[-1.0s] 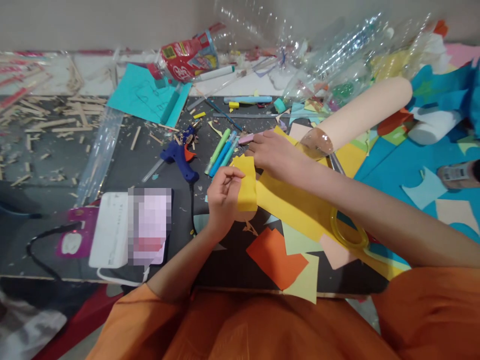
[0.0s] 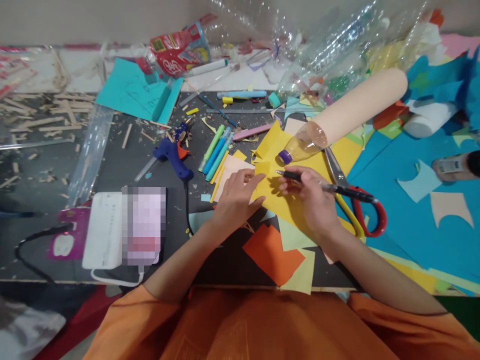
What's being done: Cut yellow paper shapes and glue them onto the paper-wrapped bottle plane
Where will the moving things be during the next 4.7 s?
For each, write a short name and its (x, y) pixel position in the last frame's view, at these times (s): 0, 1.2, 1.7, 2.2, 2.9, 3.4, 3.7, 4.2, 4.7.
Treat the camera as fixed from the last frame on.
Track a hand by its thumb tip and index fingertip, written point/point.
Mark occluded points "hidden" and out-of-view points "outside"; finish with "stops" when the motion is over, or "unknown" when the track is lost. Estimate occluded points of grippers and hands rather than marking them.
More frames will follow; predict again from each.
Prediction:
black pen: (324, 186) (312, 183) (311, 184) (307, 186) (305, 187) (303, 187) (306, 185) (324, 179) (320, 181)
yellow paper sheet: (289, 180) (291, 170) stops
left hand: (263, 194)/(263, 176) (266, 204)/(261, 174) stops
right hand: (299, 168)/(286, 170) (277, 182)/(281, 190) (277, 182)/(281, 191) (274, 185)/(276, 191) (273, 185)/(273, 191) (271, 190)/(270, 195) (272, 191)/(272, 196) (286, 179)/(290, 187) (282, 181)/(288, 188)

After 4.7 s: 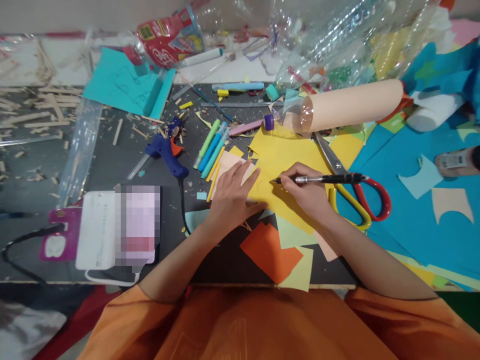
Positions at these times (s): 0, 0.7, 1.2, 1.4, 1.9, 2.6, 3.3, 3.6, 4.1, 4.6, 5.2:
black pen: (319, 179) (316, 180) (319, 182) (307, 189) (307, 190) (315, 186) (320, 183) (320, 183) (319, 180) (331, 190) (323, 184)
right hand: (280, 179)/(286, 186) (281, 180)/(288, 188) (281, 187)/(288, 194) (273, 191)/(276, 199) (273, 191)/(277, 200) (279, 189)/(286, 197) (281, 186)/(289, 195) (283, 183)/(291, 192) (289, 162)/(287, 156) (312, 162)/(310, 158) (302, 161)/(285, 166)

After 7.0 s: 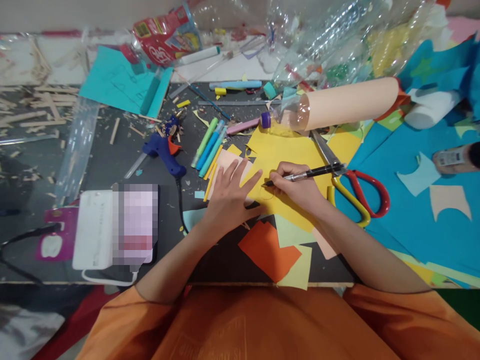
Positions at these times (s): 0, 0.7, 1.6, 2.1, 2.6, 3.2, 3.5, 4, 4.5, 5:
black pen: (305, 175) (304, 176) (305, 177) (304, 177) (316, 171) (324, 170) (317, 173) (315, 174) (316, 171) (321, 167)
left hand: (263, 207)/(259, 173) (263, 207)/(258, 171) (263, 207)/(259, 171) (262, 206)/(259, 171) (263, 206)/(257, 171) (261, 203)/(264, 179) (262, 206)/(263, 176) (262, 206)/(261, 175) (263, 206)/(261, 174) (264, 208)/(269, 185)
right hand: (268, 175)/(281, 186) (266, 174)/(279, 185) (266, 172)/(278, 183) (268, 170)/(279, 181) (278, 158)/(287, 169) (277, 168)/(292, 178) (275, 175)/(292, 186) (276, 176)/(291, 186) (276, 174)/(291, 185) (274, 162)/(291, 176)

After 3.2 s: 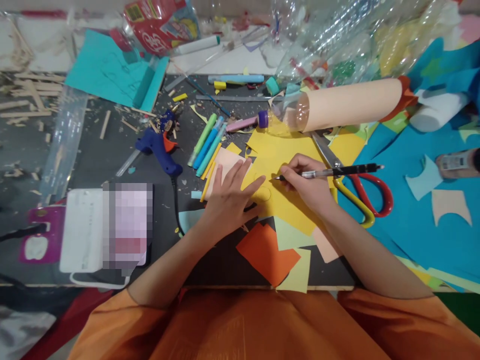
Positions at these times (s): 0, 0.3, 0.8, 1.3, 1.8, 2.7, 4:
black pen: (328, 173) (320, 175) (318, 177) (319, 174) (325, 169) (318, 171) (320, 167)
left hand: (260, 204)/(264, 179) (261, 207)/(263, 176) (261, 208)/(261, 175) (262, 207)/(261, 174) (263, 210)/(269, 186) stops

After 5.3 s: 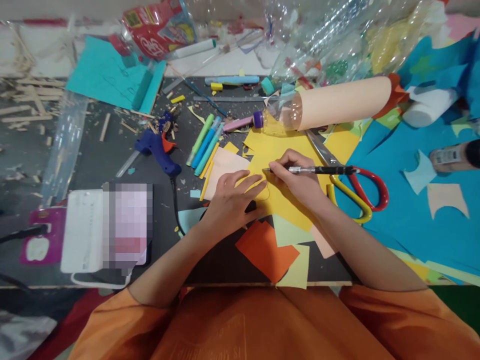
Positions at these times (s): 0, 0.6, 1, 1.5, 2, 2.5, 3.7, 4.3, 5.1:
black pen: (311, 170) (324, 174) (334, 169) (309, 184) (294, 199) (283, 209) (306, 169) (300, 172) (300, 168)
left hand: (264, 207)/(266, 184) (260, 202)/(265, 182) (252, 198)/(265, 185) (275, 211)/(264, 211) (232, 172)/(230, 150) (262, 200)/(260, 191) (262, 215)/(262, 192) (261, 216)/(262, 196) (261, 214)/(262, 196)
right hand: (270, 163)/(285, 175) (290, 142)/(284, 149) (302, 139)/(288, 151) (301, 151)/(276, 173) (266, 177)/(260, 178) (267, 184)/(270, 187) (263, 169)/(277, 180) (261, 173)/(275, 182) (260, 174)/(275, 182)

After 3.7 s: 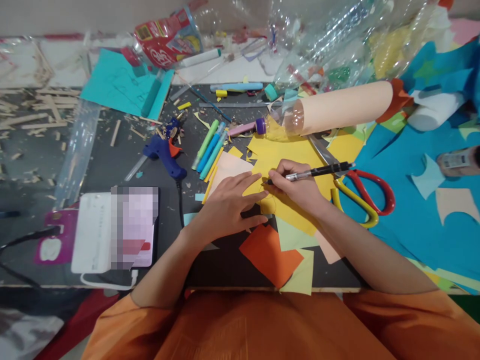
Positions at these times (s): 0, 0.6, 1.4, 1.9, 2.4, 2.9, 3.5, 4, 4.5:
black pen: (310, 173) (304, 176) (304, 172) (302, 174) (303, 175) (310, 173) (322, 170) (310, 171) (311, 172)
right hand: (267, 173)/(281, 184) (265, 177)/(279, 185) (264, 177)/(279, 186) (260, 172)/(275, 183) (261, 170)/(275, 181) (269, 163)/(281, 177) (274, 166)/(289, 179) (270, 177)/(289, 185) (273, 176)/(291, 184)

